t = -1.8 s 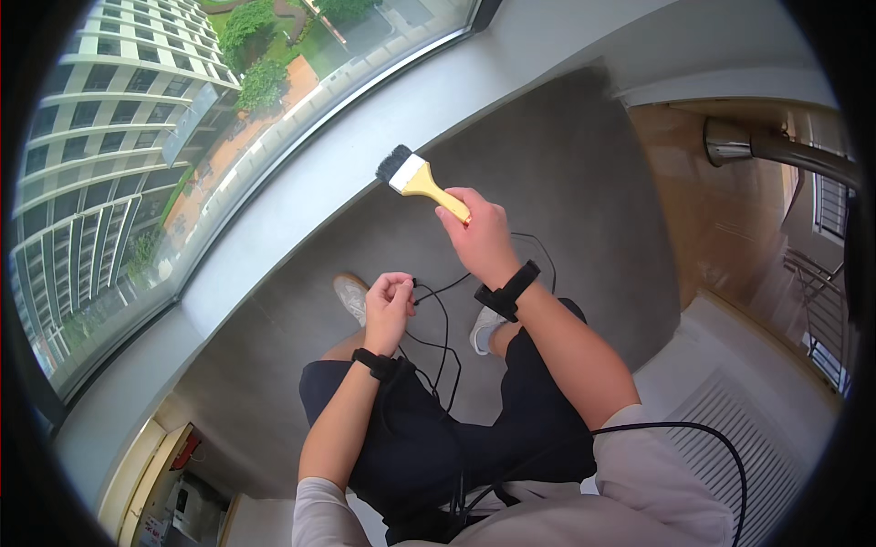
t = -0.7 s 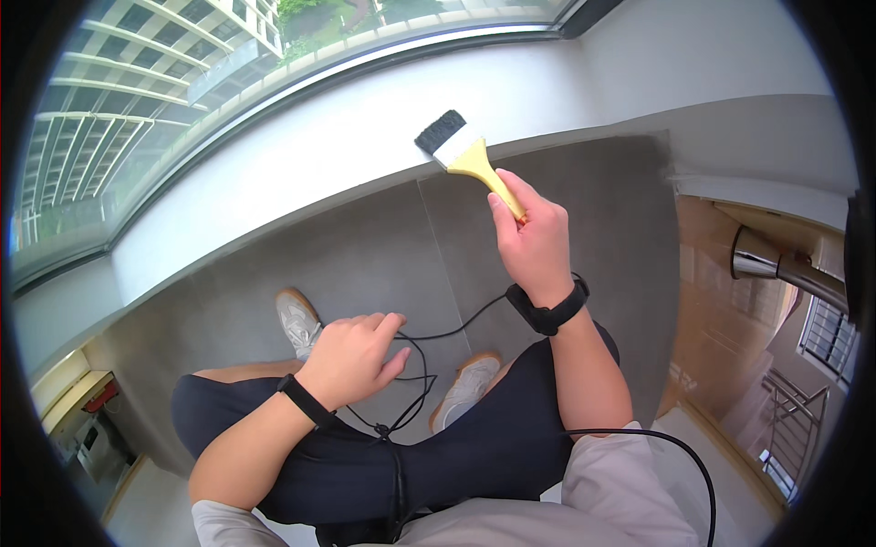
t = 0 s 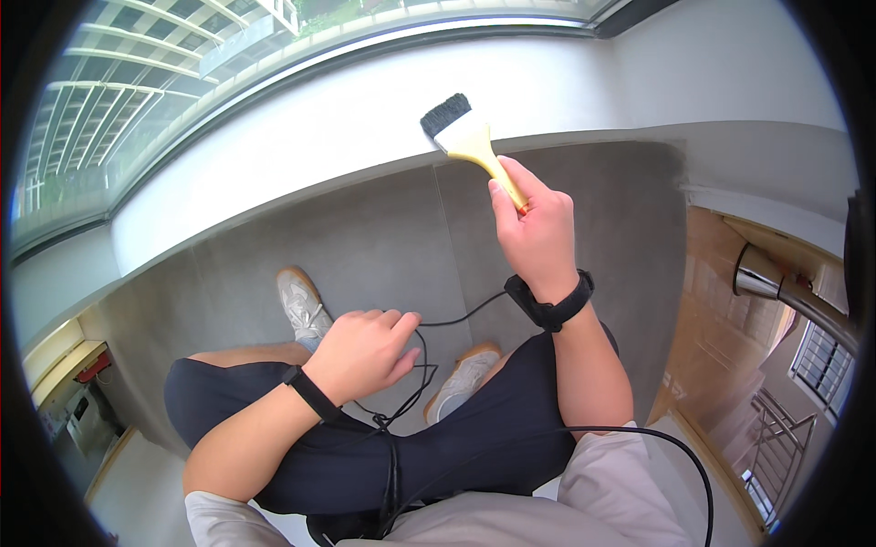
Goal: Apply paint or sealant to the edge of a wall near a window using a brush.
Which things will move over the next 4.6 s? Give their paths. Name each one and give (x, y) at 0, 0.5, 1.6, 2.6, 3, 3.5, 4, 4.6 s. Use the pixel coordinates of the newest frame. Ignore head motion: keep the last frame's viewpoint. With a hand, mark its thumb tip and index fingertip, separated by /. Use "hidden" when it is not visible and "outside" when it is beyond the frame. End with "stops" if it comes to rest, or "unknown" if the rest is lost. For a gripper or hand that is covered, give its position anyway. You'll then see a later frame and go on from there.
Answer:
yellow-handled paintbrush: (474, 148) (503, 120) (465, 115) (444, 133) (467, 113) (419, 144) (417, 147) (407, 155)
left hand: (413, 350)/(405, 328) (402, 359)/(399, 331) (405, 358)/(398, 337) (406, 352)/(400, 332) (417, 362)/(412, 341) stops
right hand: (515, 176)/(514, 157) (530, 156)/(531, 138) (507, 139)/(507, 119) (485, 146)/(487, 126) (497, 140)/(502, 119) (450, 173)/(445, 150) (453, 171)/(450, 148) (443, 179)/(438, 155)

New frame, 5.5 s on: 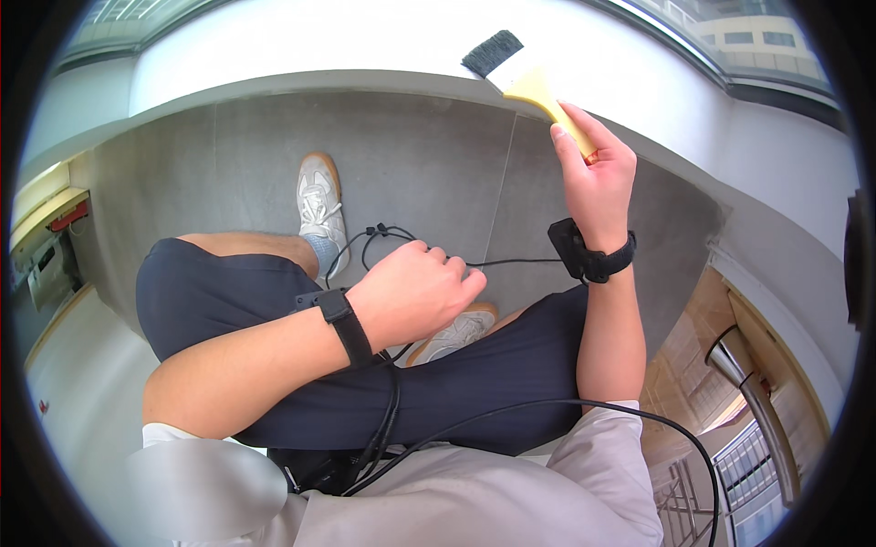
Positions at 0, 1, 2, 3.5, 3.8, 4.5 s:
yellow-handled paintbrush: (531, 88) (514, 95) (525, 86) (513, 77) (492, 93) (478, 98)
right hand: (557, 129)/(562, 105) (548, 133)/(548, 108) (555, 128)/(560, 103) (535, 124)/(538, 101) (529, 127)/(530, 99) (512, 136)/(512, 108)

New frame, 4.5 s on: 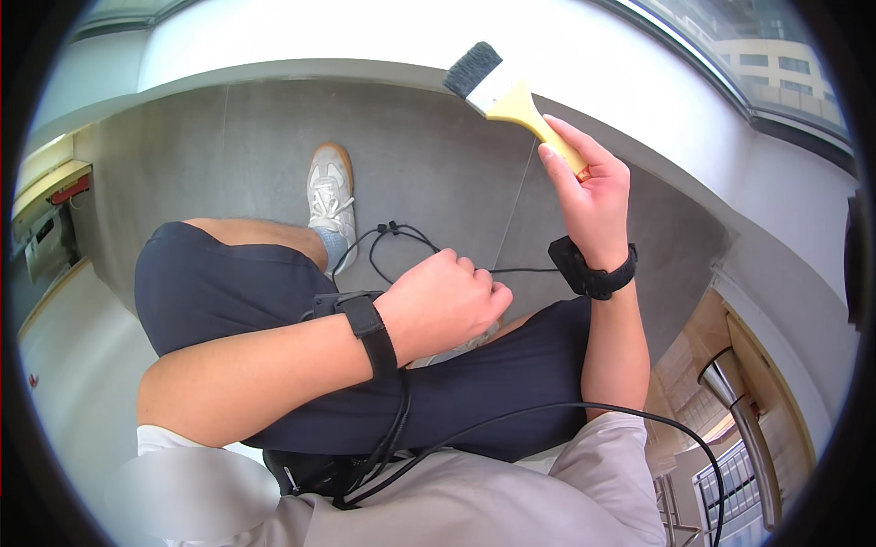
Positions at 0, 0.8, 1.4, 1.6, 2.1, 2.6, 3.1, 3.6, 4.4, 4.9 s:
yellow-handled paintbrush: (515, 105) (495, 113) (530, 89) (537, 85) (503, 91) (483, 95) (489, 79) (510, 69) (509, 60) (470, 30)
right hand: (546, 149)/(548, 120) (540, 148)/(541, 120) (558, 141)/(566, 116) (545, 143)/(555, 117) (535, 137)/(546, 109) (528, 131)/(537, 105) (526, 123)/(532, 99) (530, 125)/(537, 102) (522, 111)/(532, 90) (503, 69)/(506, 47)

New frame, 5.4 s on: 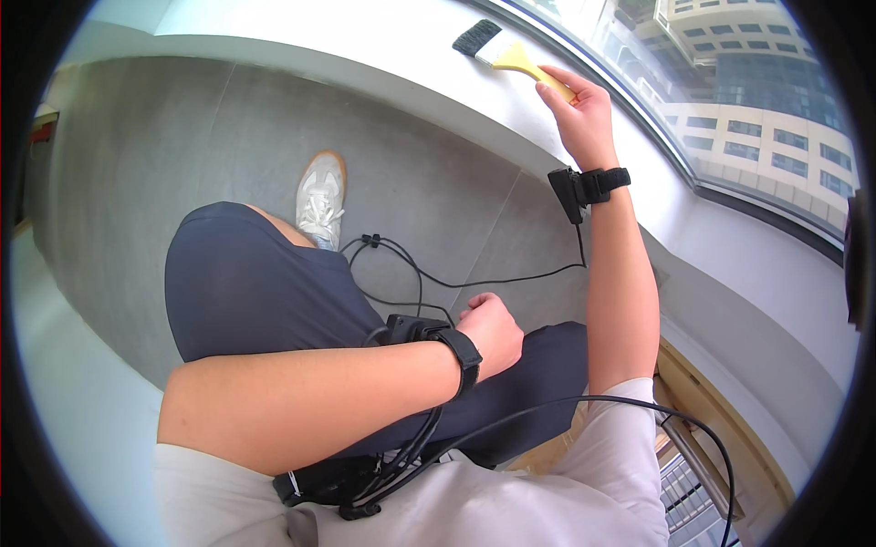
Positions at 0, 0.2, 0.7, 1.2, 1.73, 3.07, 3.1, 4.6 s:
yellow-handled paintbrush: (513, 59) (504, 64) (503, 77) (509, 73) (511, 70) (496, 56) (485, 70) (491, 40)
left hand: (478, 343)/(474, 339) (475, 344)/(472, 340) (485, 344)/(481, 340) (484, 344)/(481, 340) (487, 346)/(484, 340) (488, 345)/(487, 338) (487, 346)/(486, 339) (505, 343)/(521, 322)
right hand: (538, 90)/(537, 75) (538, 83)/(532, 70) (538, 91)/(531, 75) (548, 90)/(543, 73) (541, 97)/(536, 80) (524, 85)/(523, 72) (523, 85)/(521, 71) (509, 72)/(509, 56)

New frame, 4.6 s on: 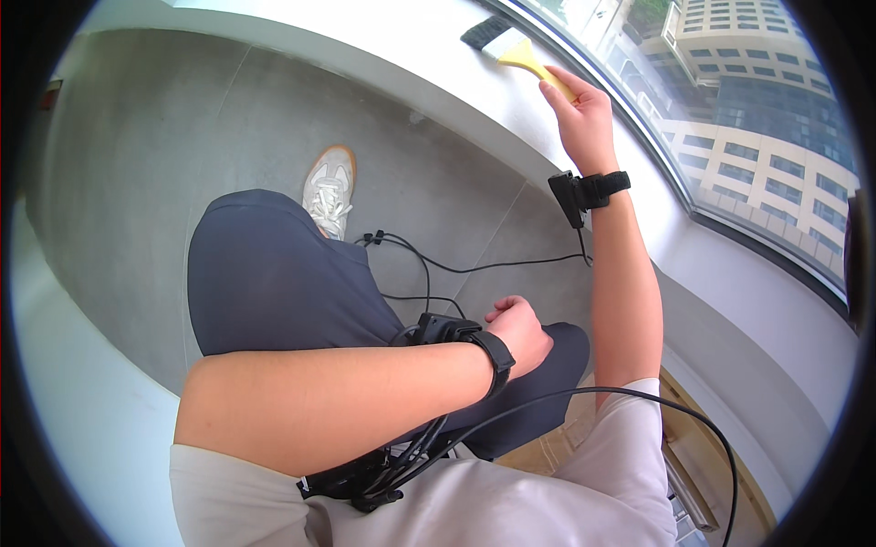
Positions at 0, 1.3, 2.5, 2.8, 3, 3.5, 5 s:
yellow-handled paintbrush: (520, 56) (482, 74) (505, 44) (494, 46) (501, 41) (498, 40) (468, 58)
left hand: (505, 346)/(521, 327) (507, 345)/(508, 337) (506, 344)/(500, 339) (505, 344)/(499, 339) (505, 343)/(499, 339) (501, 346)/(496, 341) (488, 339)/(487, 334)
right hand: (534, 90)/(535, 73) (516, 93)/(514, 78) (526, 73)/(525, 61) (521, 73)/(520, 60) (521, 70)/(520, 56) (517, 70)/(517, 56) (512, 67)/(512, 55)

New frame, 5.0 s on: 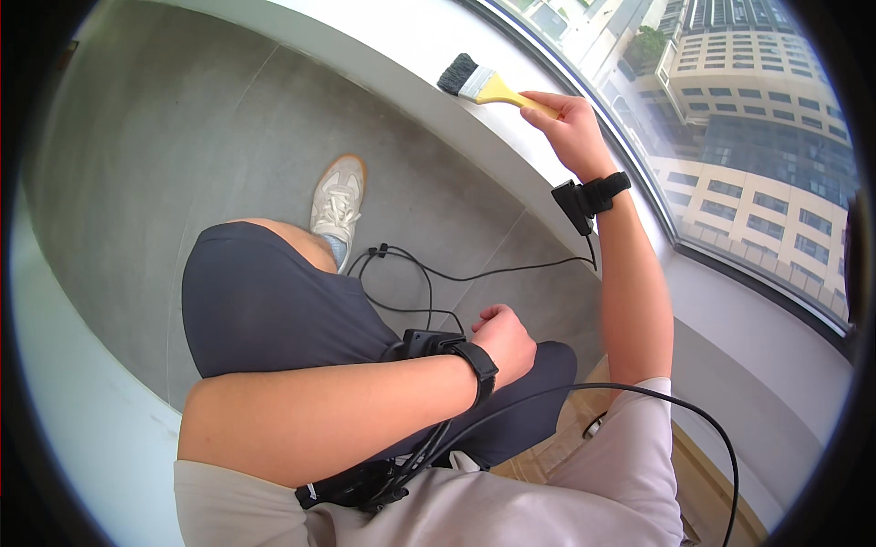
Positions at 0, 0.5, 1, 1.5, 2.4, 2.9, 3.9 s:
yellow-handled paintbrush: (494, 90) (616, 232) (577, 200) (571, 219) (581, 245) (594, 260) (581, 245)
left hand: (488, 351)/(486, 347) (496, 345)/(502, 338) (476, 345)/(480, 339) (460, 348)/(462, 339) (451, 354)/(457, 340) (454, 305)/(458, 286) (432, 280)/(438, 264)
right hand: (533, 103)/(532, 92) (630, 257)/(631, 246) (587, 233)/(591, 220) (572, 245)/(576, 236) (574, 273)/(579, 264) (587, 284)/(599, 270) (578, 251)/(582, 253)

